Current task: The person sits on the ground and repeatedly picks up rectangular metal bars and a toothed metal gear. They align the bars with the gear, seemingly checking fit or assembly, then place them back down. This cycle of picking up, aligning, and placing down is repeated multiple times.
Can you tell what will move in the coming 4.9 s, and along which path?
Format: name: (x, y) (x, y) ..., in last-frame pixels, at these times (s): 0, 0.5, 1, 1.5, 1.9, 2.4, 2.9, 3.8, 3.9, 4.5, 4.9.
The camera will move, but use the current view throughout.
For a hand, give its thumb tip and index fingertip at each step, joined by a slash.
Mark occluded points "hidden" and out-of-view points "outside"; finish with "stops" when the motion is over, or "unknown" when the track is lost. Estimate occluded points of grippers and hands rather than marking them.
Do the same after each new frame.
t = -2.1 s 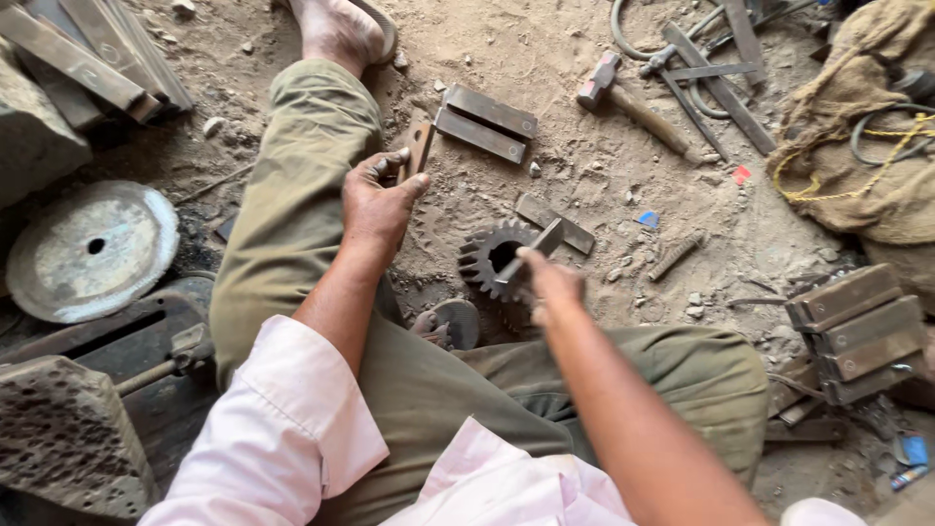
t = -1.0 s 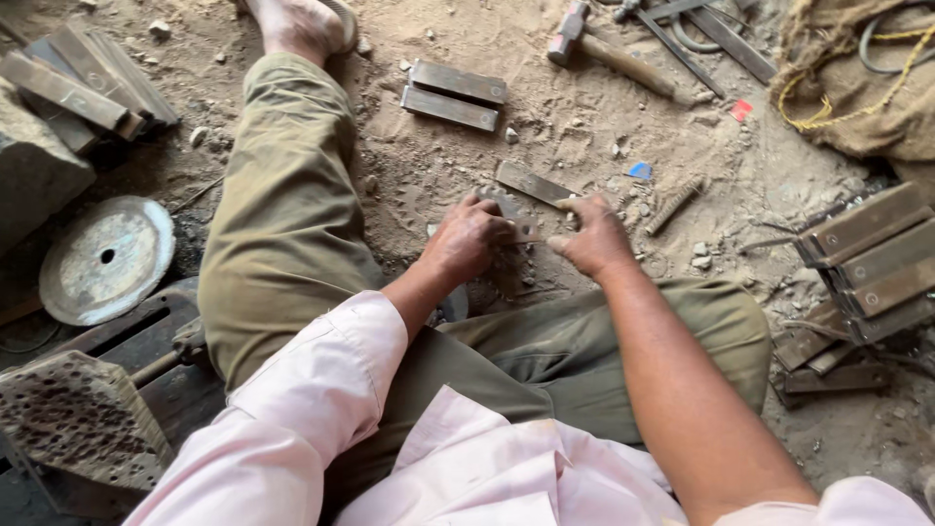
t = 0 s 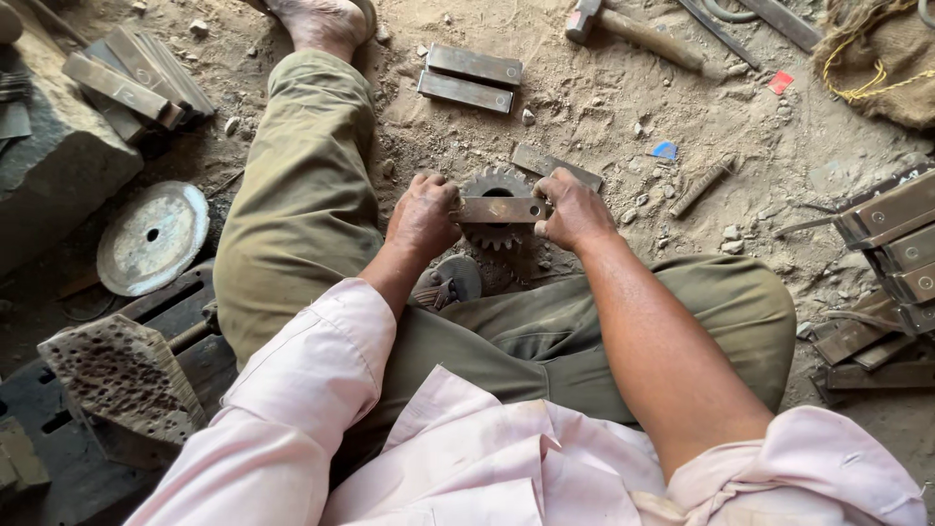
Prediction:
left hand: (451, 223)/(452, 200) (438, 235)/(423, 188) (437, 236)/(420, 191) (437, 231)/(425, 181) (446, 225)/(452, 201) (453, 228)/(451, 201) (452, 231)/(452, 191) (439, 245)/(435, 236) (440, 245)/(434, 237) (454, 221)/(458, 193) (461, 222)/(461, 193)
right hand: (535, 230)/(533, 202) (537, 251)/(543, 216) (540, 244)/(544, 220) (536, 240)/(539, 217) (532, 233)/(525, 196) (525, 230)/(527, 203) (524, 233)/(527, 200) (536, 242)/(535, 218) (536, 241)/(536, 218) (538, 223)/(529, 194) (527, 224)/(529, 196)

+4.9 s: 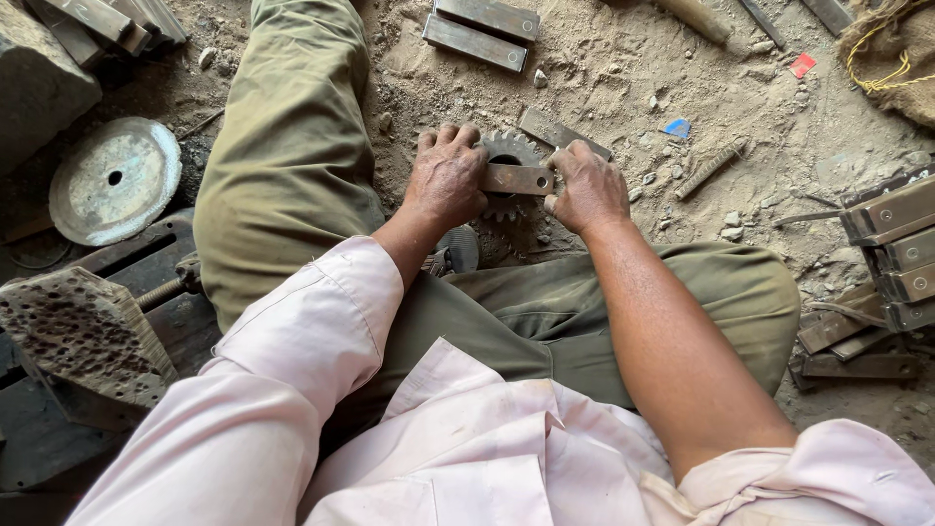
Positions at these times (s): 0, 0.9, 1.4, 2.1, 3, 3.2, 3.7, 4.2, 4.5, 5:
brown metal bar with a hole: (503, 178) (495, 174) (491, 174) (493, 172) (495, 173) (495, 173) (495, 173) (495, 173) (496, 175) (516, 131)
left hand: (477, 196)/(479, 164) (504, 191)/(526, 177) (505, 188)/(526, 177) (511, 187)/(528, 179) (505, 189)/(526, 181) (505, 189)/(525, 180) (507, 190)/(526, 182) (510, 189)/(525, 181) (509, 189)/(527, 183) (510, 140)/(517, 139)
right hand: (546, 204)/(551, 172) (544, 186)/(552, 186) (545, 187)/(545, 185) (555, 174)/(553, 189) (541, 187)/(542, 182) (542, 186)/(543, 181) (542, 180)/(544, 193) (533, 178)/(542, 189) (539, 182)/(542, 184) (625, 131)/(622, 125)

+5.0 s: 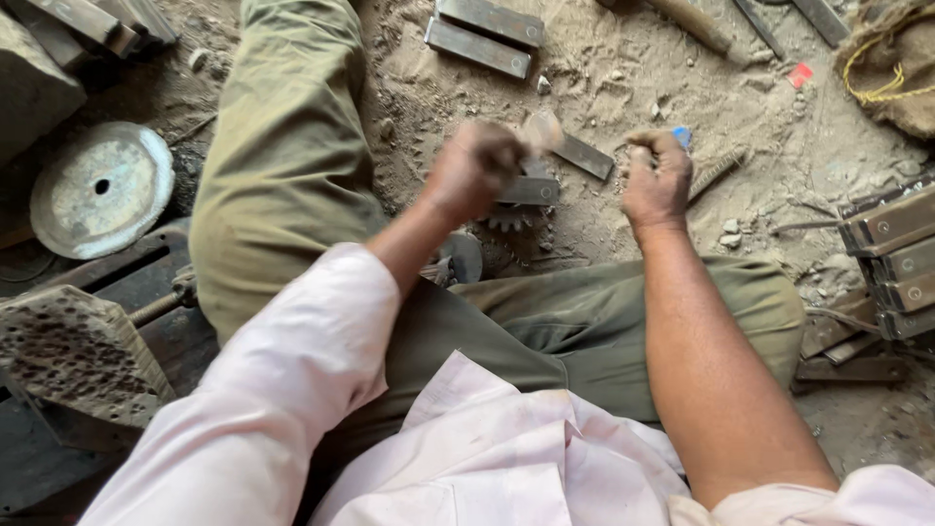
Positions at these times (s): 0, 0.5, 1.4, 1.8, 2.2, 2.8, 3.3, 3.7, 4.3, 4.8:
brown metal bar with a hole: (526, 143) (307, 65) (350, 48) (416, 73) (453, 128) (432, 116) (431, 104) (420, 105) (505, 171) (517, 170)
flat grey metal bar: (514, 190) (486, 182) (477, 17) (493, 8) stops
flat grey metal bar: (571, 149) (571, 149) (571, 149) (571, 149) (571, 149) (566, 142) (562, 140) (543, 157) (515, 182) hidden
small white chalk piece: hidden hidden (518, 36) (877, 245) (927, 240) hidden hidden hidden (600, 160) (567, 173)
left hand: (519, 152)/(526, 151) (315, 49)/(299, 30) (360, 45)/(347, 24) (430, 61)/(421, 42) (467, 116)/(460, 98) (445, 107)/(435, 87) (444, 95)/(435, 79) (433, 94)/(424, 76) (508, 171)/(525, 156) (500, 190)/(528, 133)
right hand: (631, 143)/(628, 137) (494, 208)/(489, 167) (498, 51)/(510, 25) (846, 227)/(870, 215) (889, 219)/(911, 215) (576, 158)/(585, 135) (567, 133)/(559, 144) (555, 151)/(537, 158) (576, 182)/(592, 147) (554, 203)/(555, 153)

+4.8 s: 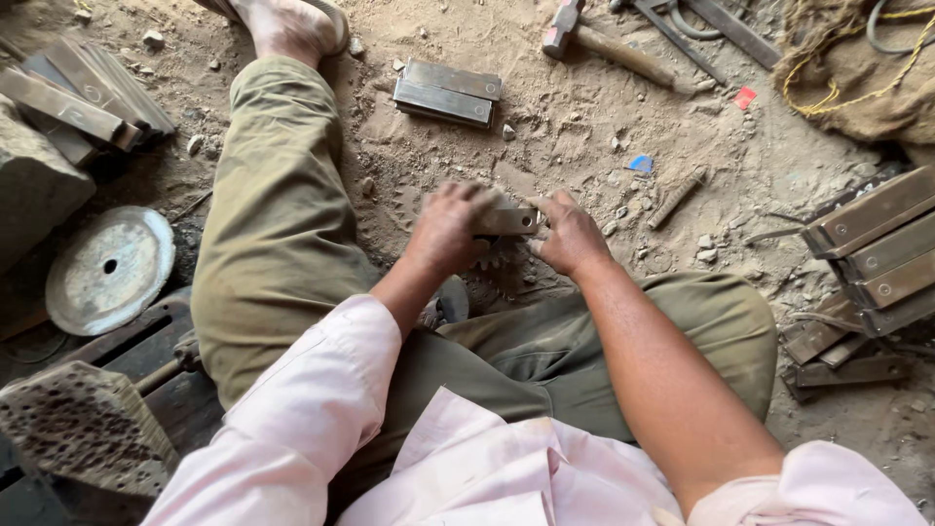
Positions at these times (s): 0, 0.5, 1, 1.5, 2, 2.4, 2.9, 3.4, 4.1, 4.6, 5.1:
small white chalk piece: (538, 218) (538, 216) (540, 219) (537, 223) (543, 241) hidden hidden hidden hidden hidden hidden
left hand: (476, 241)/(494, 187) (427, 243)/(405, 185) (430, 242)/(425, 193) (430, 240)/(432, 217) (429, 239)/(410, 187) (434, 242)/(416, 186) (427, 243)/(412, 191) (422, 252)/(408, 197) (446, 240)/(449, 210) (450, 241)/(447, 210) (452, 240)/(454, 202)
right hand: (530, 247)/(525, 200) (529, 238)/(529, 222) (526, 246)/(525, 223) (526, 248)/(525, 224) (534, 262)/(535, 231) (532, 260)/(532, 234) (534, 260)/(533, 236) (534, 259)/(533, 238) (528, 236)/(523, 213) (517, 245)/(516, 212) (521, 244)/(522, 206)

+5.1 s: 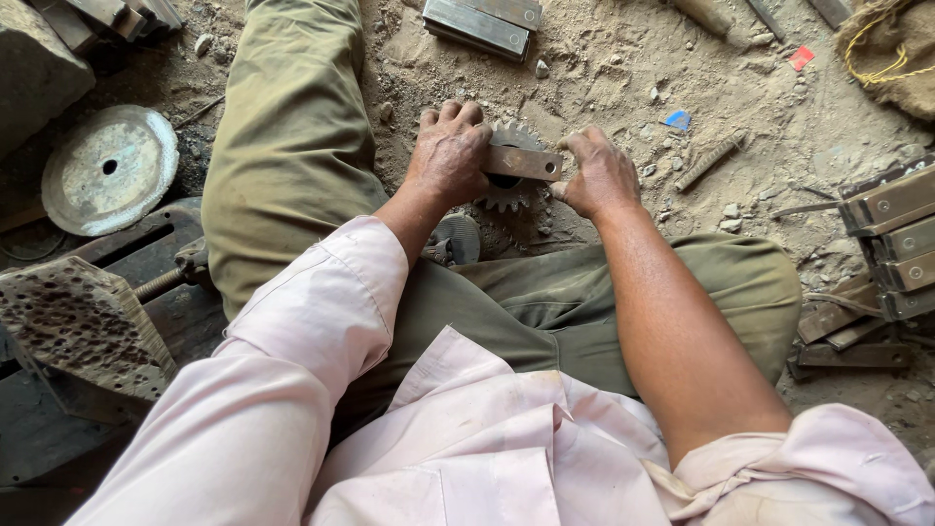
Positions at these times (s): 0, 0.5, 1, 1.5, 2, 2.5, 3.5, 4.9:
small white chalk piece: hidden (552, 170) (554, 168) (552, 166) hidden hidden (552, 166) (606, 132)
left hand: (479, 180)/(487, 139) (507, 177)/(526, 165) (509, 175)/(529, 165) (510, 173)/(534, 165) (516, 171)/(534, 165) (515, 172)/(537, 163) (510, 175)/(532, 167) (505, 178)/(529, 169)
right hand: (550, 194)/(557, 153) (553, 177)/(556, 171) (552, 172)/(556, 170) (550, 170)/(547, 166) (553, 170)/(551, 181) (548, 163)/(549, 175) (556, 172)/(548, 169) (602, 135)/(605, 137)

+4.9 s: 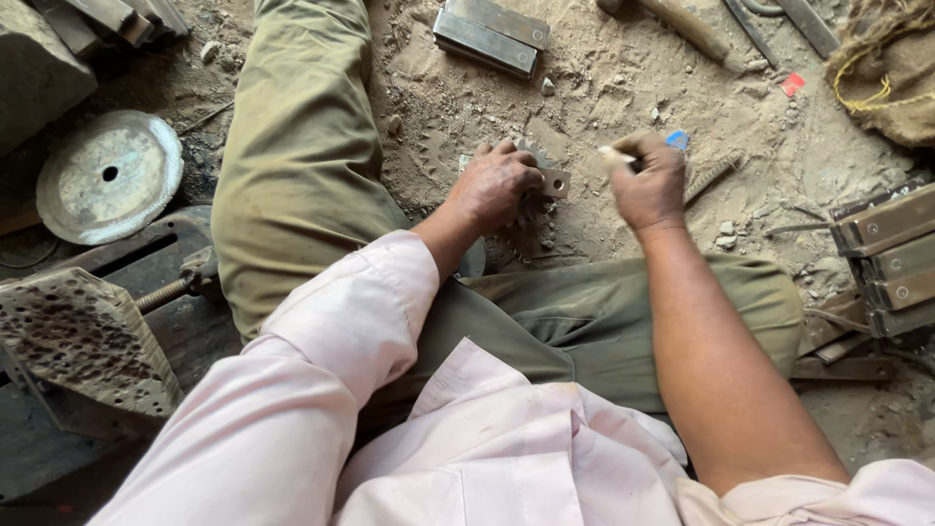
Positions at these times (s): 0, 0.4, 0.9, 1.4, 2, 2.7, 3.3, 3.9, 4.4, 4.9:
brown metal bar with a hole: (516, 175) (452, 31) (355, 52) (376, 53) (407, 61) (434, 126) (417, 136) (425, 141) (436, 135) (439, 121)
flat grey metal bar: hidden (512, 180) (507, 166) outside outside stops
flat rusty grey metal bar: hidden hidden hidden hidden hidden hidden hidden (893, 304) (877, 308) (886, 214)
small white chalk piece: (617, 155) hidden hidden hidden (678, 79) hidden hidden (861, 350) hidden hidden
left hand: (515, 195)/(539, 188) (448, 71)/(448, 49) (367, 42)/(352, 15) (390, 53)/(374, 30) (421, 62)/(412, 38) (446, 121)/(441, 98) (429, 129)/(424, 107) (437, 136)/(432, 116) (447, 131)/(442, 107) (450, 135)/(439, 107)
right hand: (612, 157)/(615, 159) (570, 173)/(580, 144) (519, 191)/(518, 155) (501, 31)/(503, 1) (641, 86)/(665, 59) (839, 317)/(826, 315) (840, 302)/(816, 305) (851, 327)/(858, 335) (880, 322)/(850, 314) (882, 271)/(839, 237)

